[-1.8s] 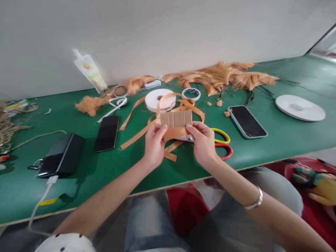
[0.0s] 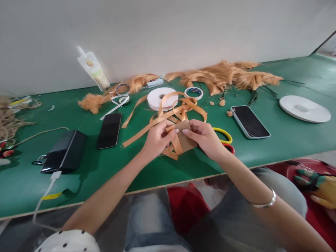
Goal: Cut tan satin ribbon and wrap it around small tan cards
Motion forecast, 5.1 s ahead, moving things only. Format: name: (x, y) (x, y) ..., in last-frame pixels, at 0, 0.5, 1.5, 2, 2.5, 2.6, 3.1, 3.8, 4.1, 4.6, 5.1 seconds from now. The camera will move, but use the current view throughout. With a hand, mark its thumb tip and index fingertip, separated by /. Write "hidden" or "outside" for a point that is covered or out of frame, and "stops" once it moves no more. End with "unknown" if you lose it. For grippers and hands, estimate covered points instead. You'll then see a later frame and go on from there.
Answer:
small tan cardboard card: (184, 137) (184, 138) (194, 124) (212, 114) (225, 121) (227, 122) stops
short folded tan ribbon bundle: (175, 141) (176, 143) (172, 132) (165, 127) (169, 129) (175, 135) (175, 136) (169, 131) (165, 129) (179, 143) (181, 140)
left hand: (178, 130)/(175, 131) (177, 130)/(173, 132) (172, 122)/(165, 126) (157, 116)/(155, 122) (163, 121)/(161, 125) (171, 126)/(168, 130) (174, 126)/(168, 130) (172, 121)/(171, 123) (175, 123)/(171, 137) (191, 146)/(184, 158) (188, 134)/(183, 146)
right hand: (182, 130)/(182, 128) (183, 130)/(189, 134) (198, 119)/(198, 118) (213, 110)/(217, 108) (206, 115)/(204, 107) (188, 127)/(182, 118) (177, 139)/(182, 148) (173, 136)/(179, 138) (171, 138)/(176, 139) (183, 136)/(177, 136) (183, 134)/(179, 131)

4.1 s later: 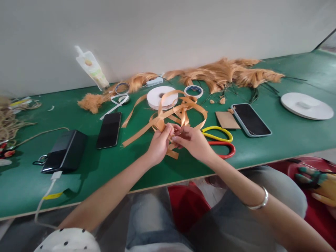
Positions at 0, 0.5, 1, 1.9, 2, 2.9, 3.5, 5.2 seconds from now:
short folded tan ribbon bundle: (164, 128) (179, 142) (181, 139) (185, 141) (184, 141) (182, 140) (178, 132) (157, 117)
left hand: (174, 122)/(170, 136) (190, 144)/(184, 157) (187, 133)/(183, 145) (187, 139)/(178, 153) (186, 138)/(179, 153) (185, 136)/(178, 151) (181, 128)/(180, 144) (157, 111)/(160, 129)
right hand: (170, 137)/(175, 138) (182, 135)/(177, 135) (183, 132)/(178, 130) (186, 148)/(181, 138) (187, 148)/(181, 137) (187, 137)/(185, 135) (217, 145)/(199, 133) unknown

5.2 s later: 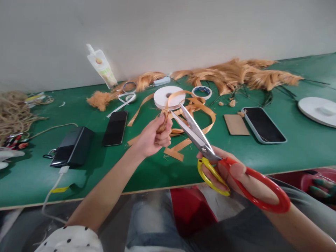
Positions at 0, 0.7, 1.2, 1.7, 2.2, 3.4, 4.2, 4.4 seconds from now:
short folded tan ribbon bundle: (164, 118) (165, 118) (168, 118) (171, 122) (173, 123) (173, 124) (192, 154) (192, 155)
scissors with red and yellow handles: hidden (211, 155) (211, 155) (211, 154) (207, 154) (206, 157) (212, 140) (209, 141)
left hand: (164, 111)/(167, 130) (167, 112)/(168, 130) (171, 116)/(169, 132) (174, 121)/(171, 138) (176, 124)/(172, 142) (175, 124)/(169, 140) (197, 157)/(184, 170) (196, 159)/(185, 170)

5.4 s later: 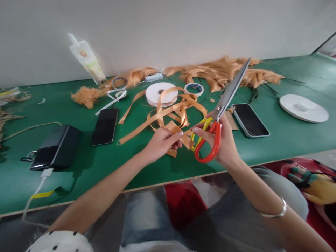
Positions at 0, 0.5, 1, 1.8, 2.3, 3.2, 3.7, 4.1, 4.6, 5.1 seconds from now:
short folded tan ribbon bundle: (178, 134) (186, 160) (185, 163) (185, 134) (155, 113) (160, 113) (169, 118) (174, 122) (173, 123) (172, 120)
scissors with red and yellow handles: (216, 118) (198, 128) (195, 129) (202, 121) (199, 140) (206, 160) (206, 156) (204, 154) stops
left hand: (185, 133)/(181, 147) (189, 159)/(177, 169) (189, 161)/(177, 169) (189, 132)/(186, 143) (157, 110)/(158, 122) (158, 111)/(162, 125) (165, 119)/(168, 131) (172, 123)/(171, 136) (171, 123)/(168, 136) (169, 120)/(167, 134)
right hand: (193, 132)/(206, 120) (186, 146)/(191, 130) (184, 146)/(188, 131) (186, 133)/(192, 120) (199, 160)/(190, 142) (231, 172)/(190, 157) (230, 162)/(192, 154) (227, 159)/(194, 159) (214, 156)/(196, 161) (215, 155)/(193, 159)

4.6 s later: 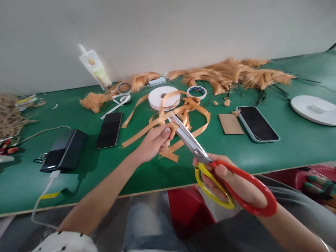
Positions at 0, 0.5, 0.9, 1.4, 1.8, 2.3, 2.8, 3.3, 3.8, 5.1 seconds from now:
small tan cardboard card: (230, 124) (230, 124) (230, 124) (230, 124) (230, 124) (230, 124) (230, 124) (230, 124) (226, 120) (207, 121)
short folded tan ribbon bundle: (172, 128) (171, 126) (168, 123) (135, 115) (140, 117) (143, 117) (139, 115) (139, 120) stops
scissors with red and yellow handles: (205, 160) (204, 158) (222, 131) (224, 132) (226, 131) (229, 131) (235, 139) (227, 148) stops
long loose tan satin ribbon: (176, 114) (176, 114) (176, 114) (176, 114) (176, 114) (176, 114) (176, 114) (170, 117) (172, 116) (181, 108)
left hand: (171, 128)/(169, 141) (169, 125)/(167, 139) (169, 123)/(169, 136) (141, 115)/(136, 122) (146, 115)/(141, 117) (144, 119)/(140, 115) (145, 122)/(144, 118) (148, 132)/(142, 136) (166, 106)/(170, 100) (190, 128)/(201, 132)
right hand: (215, 164)/(196, 168) (216, 163)/(193, 166) (228, 142)/(221, 129) (223, 138)/(219, 127) (223, 139)/(220, 127) (226, 140)/(221, 126) (242, 145)/(225, 134) (248, 148)/(217, 142) (219, 126)/(226, 113) (216, 109)/(216, 113)

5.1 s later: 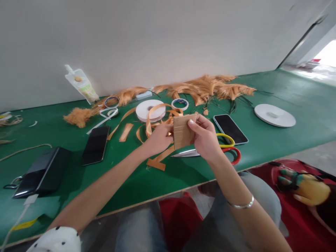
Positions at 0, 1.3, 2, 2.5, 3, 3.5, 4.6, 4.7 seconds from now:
small tan cardboard card: (184, 131) (175, 135) (171, 137) (158, 134) (152, 129) (151, 125) (157, 124) (157, 124)
scissors with red and yellow handles: (206, 150) (206, 150) (206, 150) (206, 149) (205, 148) (214, 139) (196, 138) (195, 139)
long loose tan satin ribbon: (161, 122) (171, 123) (174, 122) (170, 126) (167, 127) (166, 127) (166, 130) (166, 130)
small tan tuft on a thin stem: hidden hidden (207, 130) (195, 138) (195, 138) (195, 138) hidden hidden
left hand: (172, 137)/(182, 140) (176, 131)/(172, 136) (171, 133)/(168, 135) (158, 130)/(154, 135) (152, 125)/(145, 129) (150, 124)/(146, 129) (153, 128)/(151, 130) (153, 128)/(151, 131)
right hand: (189, 121)/(191, 123) (213, 107)/(214, 103) (218, 119)/(216, 117) unknown

